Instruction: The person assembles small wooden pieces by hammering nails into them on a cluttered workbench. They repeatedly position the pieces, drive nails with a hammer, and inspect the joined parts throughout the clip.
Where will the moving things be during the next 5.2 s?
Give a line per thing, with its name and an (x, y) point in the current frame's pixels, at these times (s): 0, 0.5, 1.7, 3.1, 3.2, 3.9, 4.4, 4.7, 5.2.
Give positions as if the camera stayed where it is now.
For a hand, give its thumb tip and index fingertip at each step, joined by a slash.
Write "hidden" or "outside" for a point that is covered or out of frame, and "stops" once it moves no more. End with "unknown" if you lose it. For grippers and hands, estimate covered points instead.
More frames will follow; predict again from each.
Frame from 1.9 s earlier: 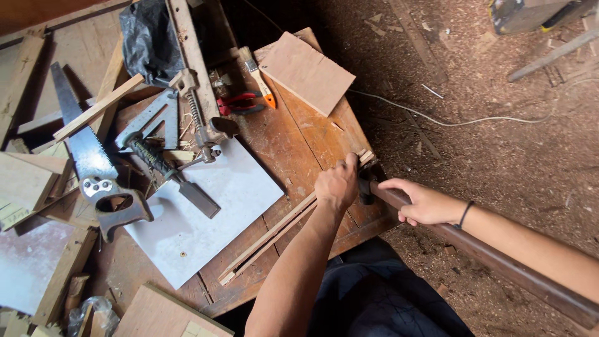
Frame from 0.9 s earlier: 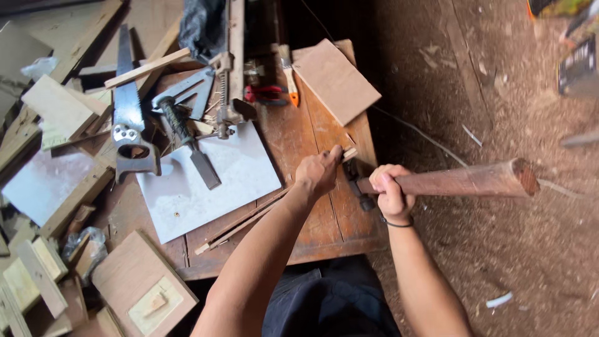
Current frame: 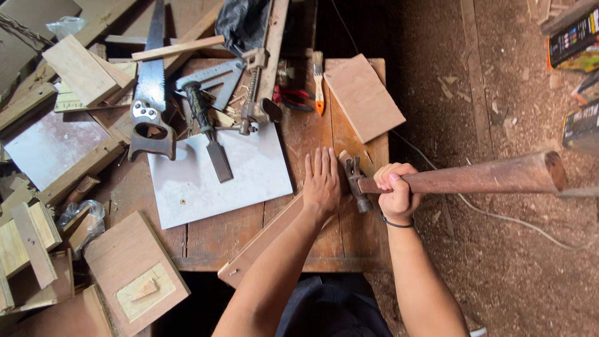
long-handled claw hammer: (435, 182) (396, 147) (371, 150) (386, 161) (392, 183) (365, 127) (378, 119) (372, 127) (359, 169)
long plywood piece with protruding nails: (285, 225) (290, 220) (290, 229) (290, 213) (291, 218) (297, 220) (296, 213) (300, 215) (307, 214)
left hand: (352, 197)/(330, 147) (355, 201)/(327, 149) (354, 191)/(326, 143) (358, 200)/(330, 144) (358, 200)/(331, 146) (356, 211)/(329, 151) (346, 176)/(337, 152) (343, 175)/(342, 157) (317, 146)/(326, 143)
right hand: (393, 177)/(395, 182) (365, 156)/(367, 157) (381, 135)/(386, 139) (392, 167)/(402, 164) (400, 191)/(411, 187) (343, 130)/(351, 146) (357, 119)/(370, 132) (355, 120)/(369, 129) (359, 184)/(372, 190)

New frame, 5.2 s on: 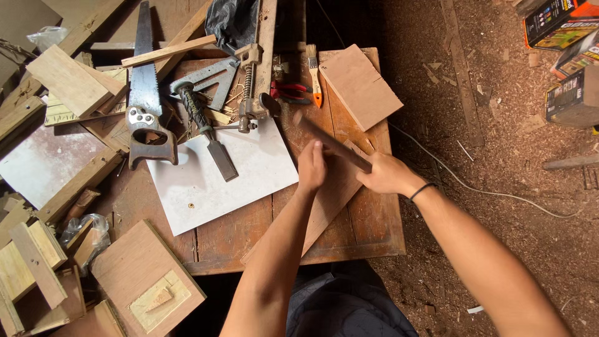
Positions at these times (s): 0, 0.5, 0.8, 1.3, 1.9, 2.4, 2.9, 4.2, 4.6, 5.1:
long-handled claw hammer: (360, 162) (411, 162) (417, 157) (408, 143) (411, 139) (409, 135) (409, 134) (404, 156) (406, 156) (399, 157)
long plywood piece with protruding nails: (316, 211) (316, 211) (314, 216) (311, 219) (315, 216) (316, 210) (317, 211) (309, 208) (303, 204) (299, 206)
left hand: (317, 142)/(326, 139) (319, 158)/(326, 158) (354, 181)/(342, 158) (355, 199)/(346, 155) (365, 174)/(344, 154) (365, 170)/(341, 153) (366, 172)/(341, 152) (362, 174)/(338, 152) (358, 175)/(333, 155) (356, 173)/(332, 156)
right hand: (362, 177)/(376, 181) (402, 173)/(405, 174) (400, 167)/(404, 167) (402, 155)/(404, 157) (400, 157)/(399, 157) (382, 163)/(384, 162) (373, 154)/(376, 157) (385, 173)/(393, 169) (386, 168)/(393, 170) (388, 162)/(391, 166)

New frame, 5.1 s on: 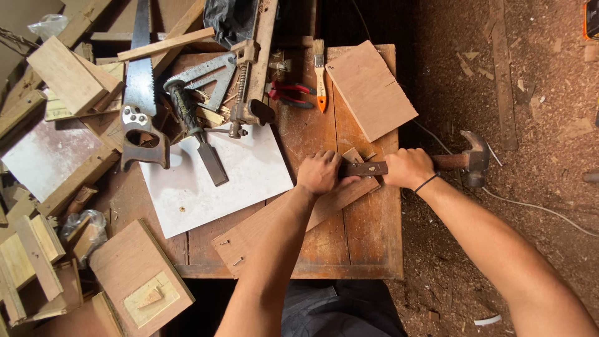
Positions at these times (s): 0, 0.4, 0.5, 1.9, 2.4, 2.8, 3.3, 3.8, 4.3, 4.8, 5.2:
long-handled claw hammer: (407, 166) (407, 163) (408, 165) (398, 165) (389, 169) (396, 166) (388, 169) (389, 170) (409, 173) (384, 116) (365, 138)
long plywood piece with protruding nails: (296, 213) (300, 210) (299, 210) (287, 198) (287, 192) (282, 191) (277, 196) (280, 201) (281, 207) stops
left hand: (358, 182)/(335, 162) (355, 184)/(322, 175) (357, 181)/(321, 174) (352, 173)/(333, 146) (346, 173)/(321, 156) (345, 171)/(320, 154) (346, 164)/(324, 135) (338, 184)/(323, 169) (348, 191)/(339, 190) (385, 179)/(382, 176) (366, 193)/(370, 183)
right hand: (395, 170)/(398, 174) (389, 175)/(395, 174) (389, 178)/(398, 179) (383, 167)/(393, 171) (382, 184)/(391, 180) (378, 171)/(385, 174) (376, 171)/(384, 171) (387, 186)/(392, 187) (398, 191)/(413, 186) (364, 159)/(369, 152) (360, 134)/(355, 111)

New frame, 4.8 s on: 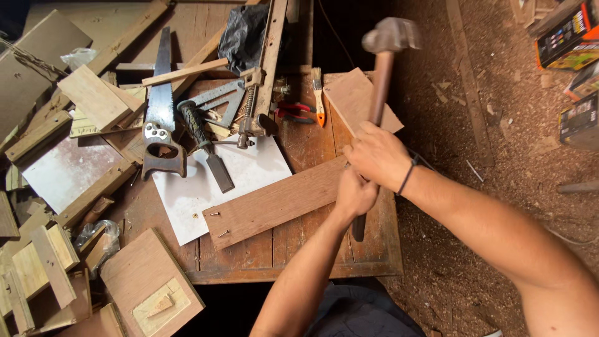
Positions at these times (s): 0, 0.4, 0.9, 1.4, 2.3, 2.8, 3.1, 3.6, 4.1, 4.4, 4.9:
long-handled claw hammer: (374, 122) (358, 139) (383, 130) (385, 141) (398, 122) (386, 90) (401, 92) (394, 111) (377, 72) (375, 74) (324, 126)
left hand: (377, 177)/(374, 176) (360, 190)/(364, 182) (347, 213)/(367, 173) (323, 149)/(323, 142) (315, 166)/(316, 162) (315, 166)/(315, 164) (315, 165)/(315, 164) (316, 166)/(313, 164) (318, 165)/(315, 158) (356, 104)/(337, 70) (334, 104)/(333, 106)
right hand: (358, 159)/(362, 152) (353, 133)/(349, 115) (364, 99)/(372, 95) (355, 144)/(361, 143) (361, 170)/(352, 160) (360, 150)/(369, 146) (369, 152)/(373, 148) (361, 164)/(366, 160) (384, 118)/(377, 116) (381, 136)/(380, 132) (381, 157)/(381, 149)

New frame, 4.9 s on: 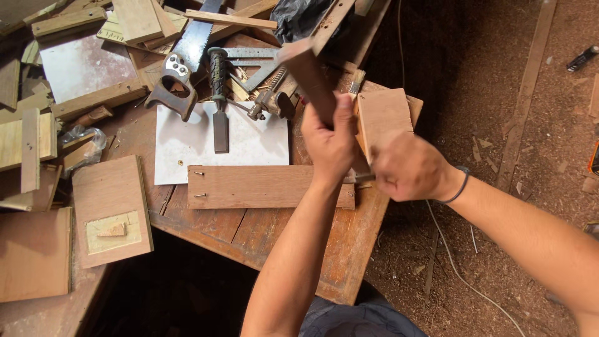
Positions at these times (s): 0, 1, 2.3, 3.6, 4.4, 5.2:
long-handled claw hammer: (329, 117) (290, 177) (298, 209) (398, 181) (402, 170) (449, 171)
long plywood piece with protruding nails: (271, 187) (271, 187) (259, 173) (267, 163) (276, 154) (282, 156)
left hand: (347, 98)/(346, 102) (257, 176)/(268, 180) (292, 192)/(279, 174) (294, 190)/(286, 169) (341, 188)/(346, 182) (338, 178)/(337, 167)
right hand: (374, 174)/(377, 166) (342, 175)/(345, 170) (303, 208)/(318, 208) (372, 196)/(374, 200) (409, 168)/(406, 142) (369, 191)/(371, 189)

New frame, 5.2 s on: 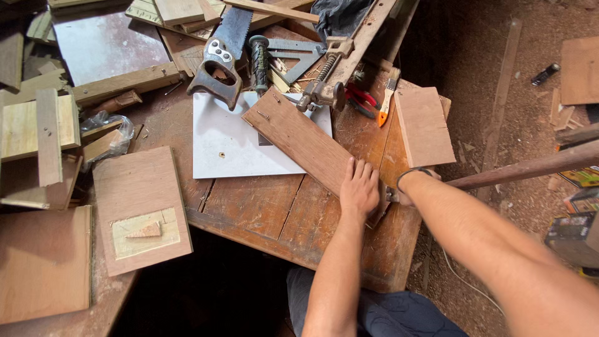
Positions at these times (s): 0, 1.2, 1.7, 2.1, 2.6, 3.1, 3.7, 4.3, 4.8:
long-handled claw hammer: (482, 180) (500, 210) (483, 218) (428, 221) (427, 224) (469, 246) (473, 251) (479, 260) (449, 282)
long plywood piece with protruding nails: (314, 154) (310, 155) (316, 154) (326, 157) (323, 154) (312, 157) (316, 162) (304, 191) (300, 189)
left hand: (374, 180)/(372, 170) (369, 183)/(368, 177) (367, 181)/(370, 171) (380, 180)/(382, 171) (376, 174)/(376, 167) (370, 171)/(359, 174) (376, 176)/(362, 179) (367, 189)/(355, 198) (374, 182)/(366, 183)
right hand: (399, 194)/(399, 193) (411, 213)/(409, 217) (416, 212)/(421, 217) (418, 220)/(419, 226) (406, 221)/(415, 228) (409, 225)/(410, 227) (416, 226)/(411, 224) (407, 232)/(412, 239) (403, 233)/(402, 233)

